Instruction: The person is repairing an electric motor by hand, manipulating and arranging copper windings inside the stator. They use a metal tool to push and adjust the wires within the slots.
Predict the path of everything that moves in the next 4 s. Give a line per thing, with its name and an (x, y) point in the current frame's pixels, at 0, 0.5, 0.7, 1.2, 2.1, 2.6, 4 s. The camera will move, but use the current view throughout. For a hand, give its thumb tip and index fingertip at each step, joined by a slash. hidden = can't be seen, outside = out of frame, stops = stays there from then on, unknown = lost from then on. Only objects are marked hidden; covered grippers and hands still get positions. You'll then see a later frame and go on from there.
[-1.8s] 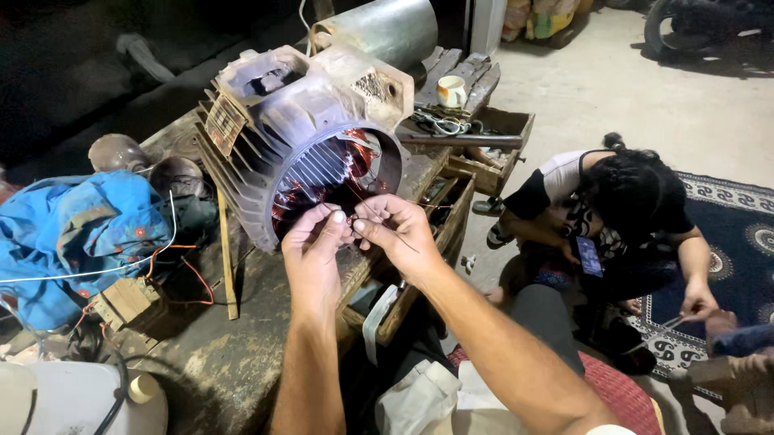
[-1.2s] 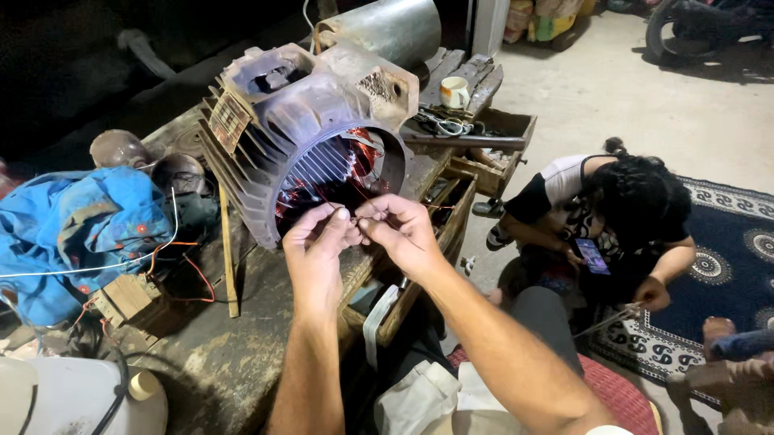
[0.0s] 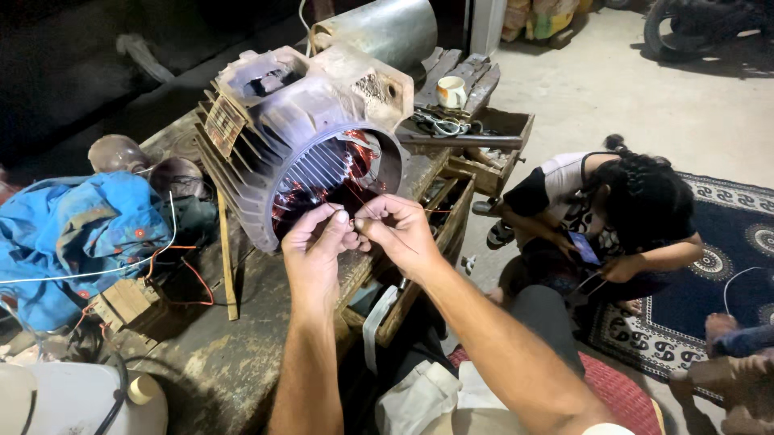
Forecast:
thin copper winding lead wires: (352, 217) (352, 218) (348, 220) (340, 236) (341, 215) (362, 215) (365, 227)
left hand: (343, 215)/(340, 206) (342, 216)/(342, 210) (340, 219)/(345, 213) (346, 253)/(339, 247) (316, 194)/(325, 180) (337, 232)/(341, 223) (407, 275)/(419, 267)
right hand: (360, 222)/(360, 221) (361, 230)/(356, 223) (361, 234)/(362, 221) (355, 238)/(348, 222) (366, 241)/(351, 237) (385, 258)/(379, 242) (309, 182)/(316, 170)

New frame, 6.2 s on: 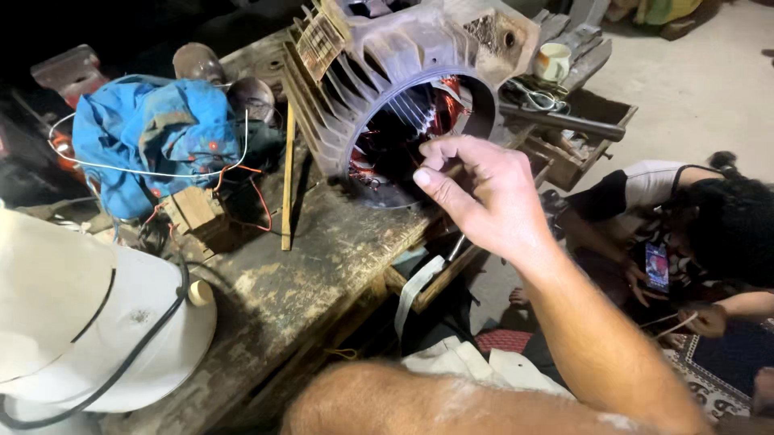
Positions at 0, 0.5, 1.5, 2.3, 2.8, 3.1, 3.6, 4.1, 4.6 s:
thin copper winding lead wires: (417, 163) (424, 141) (408, 169) (431, 161) (430, 200) (420, 182) (458, 169) stops
right hand: (425, 169)/(432, 149) (394, 169)/(392, 141) (385, 136)/(383, 156) (432, 197)/(437, 185) (389, 138)/(377, 124) (414, 156)/(402, 147) (467, 249)/(458, 242) (414, 318)/(411, 300) (412, 371)/(404, 354)

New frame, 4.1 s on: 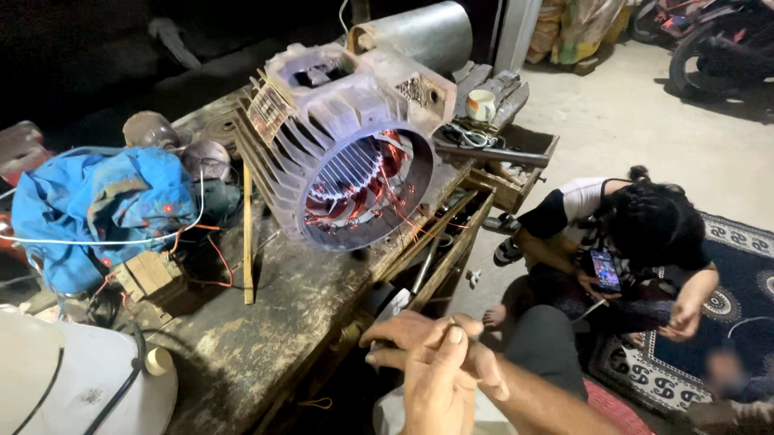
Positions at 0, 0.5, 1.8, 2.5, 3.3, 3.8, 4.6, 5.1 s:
thin copper winding lead wires: (399, 220) (399, 220) (392, 208) (446, 170) (433, 191) (383, 198) (373, 213) (360, 231)
left hand: (438, 317)/(457, 308) (353, 244)/(349, 216) (382, 227)/(382, 206) (449, 175)/(454, 164) (429, 260)/(401, 201) (345, 290)/(345, 289) (366, 293)/(360, 286) (343, 244)/(339, 221)
right hand: (384, 358)/(380, 339) (388, 413)/(379, 397) (391, 310)/(384, 303) (382, 367)/(377, 356) (381, 340)/(374, 330) (329, 205)/(328, 178) (333, 230)/(339, 211) (366, 257)/(374, 248)

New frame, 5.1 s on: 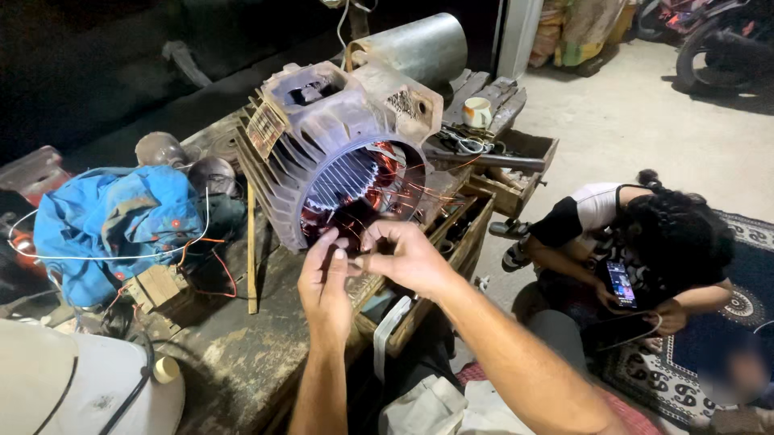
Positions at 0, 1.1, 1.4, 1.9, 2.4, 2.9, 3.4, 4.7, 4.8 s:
thin copper winding lead wires: (354, 242) (372, 260) (374, 260) (368, 266) (367, 271) (365, 263) (356, 252) (337, 248) (346, 257)
left hand: (341, 255)/(337, 233) (349, 257)/(351, 242) (359, 272)/(348, 244) (354, 297)/(332, 269) (360, 315)/(342, 285) (372, 338)/(361, 307) (343, 246)/(352, 240) (323, 246)/(334, 231) (325, 237)/(337, 224)
right hand: (363, 266)/(370, 257) (387, 293)/(388, 292) (389, 287)/(388, 287) (385, 296)/(385, 294) (383, 302)/(385, 299) (386, 299)/(388, 296) (383, 306)/(388, 302) (356, 256)/(342, 253) (368, 277)/(354, 276)

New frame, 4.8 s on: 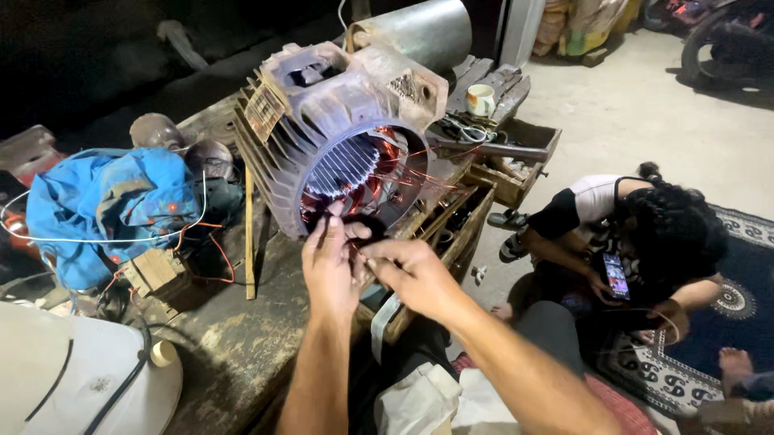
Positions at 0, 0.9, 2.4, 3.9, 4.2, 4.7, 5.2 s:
thin copper winding lead wires: (352, 245) (355, 257) (355, 259) (359, 261) (365, 263) (361, 266) (358, 268)
left hand: (330, 225)/(343, 211) (375, 361)/(391, 355) (374, 304)/(379, 296) (381, 316)/(386, 310) (388, 317)/(392, 311) (384, 319)/(388, 314) (386, 322)/(391, 318)
right hand: (375, 267)/(360, 265) (340, 222)/(337, 204) (328, 226)/(317, 198) (346, 234)/(323, 213) (340, 244)/(322, 212) (333, 241)/(324, 214) (329, 238)/(325, 219)

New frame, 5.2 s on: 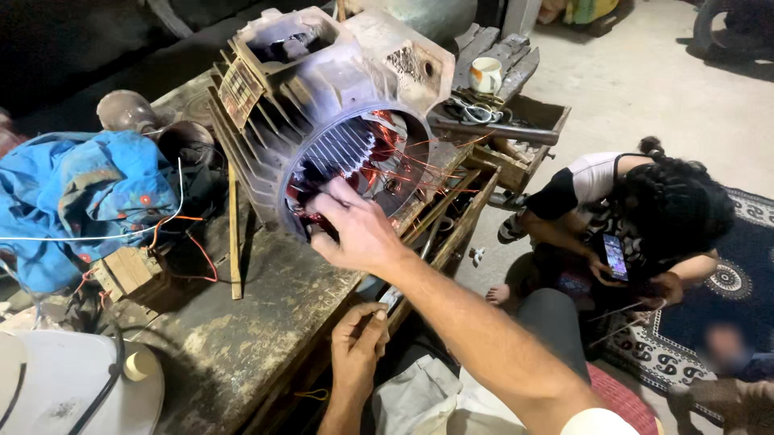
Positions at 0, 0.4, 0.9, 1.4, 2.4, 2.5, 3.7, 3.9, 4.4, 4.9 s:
thin copper winding lead wires: (351, 260) (357, 245) (342, 240) (342, 242) (356, 262) (360, 264) (373, 255) (370, 257) (366, 241) (353, 229)
left hand: (382, 315)/(387, 310) (381, 312)/(386, 307) (350, 282)/(347, 268) (331, 243)/(334, 227) (374, 297)/(385, 287) (373, 297)/(385, 287) (399, 327)/(411, 317) (382, 305)/(391, 295) (368, 281)/(371, 273) (352, 260)/(349, 234)
right hand: (318, 230)/(313, 209) (333, 204)/(339, 195) (332, 227)/(327, 212) (354, 298)/(364, 273) (326, 217)/(333, 214) (330, 219)/(337, 216) (354, 211)/(346, 196) (358, 191)/(340, 175) (334, 182)/(329, 158) (352, 249)/(364, 225)

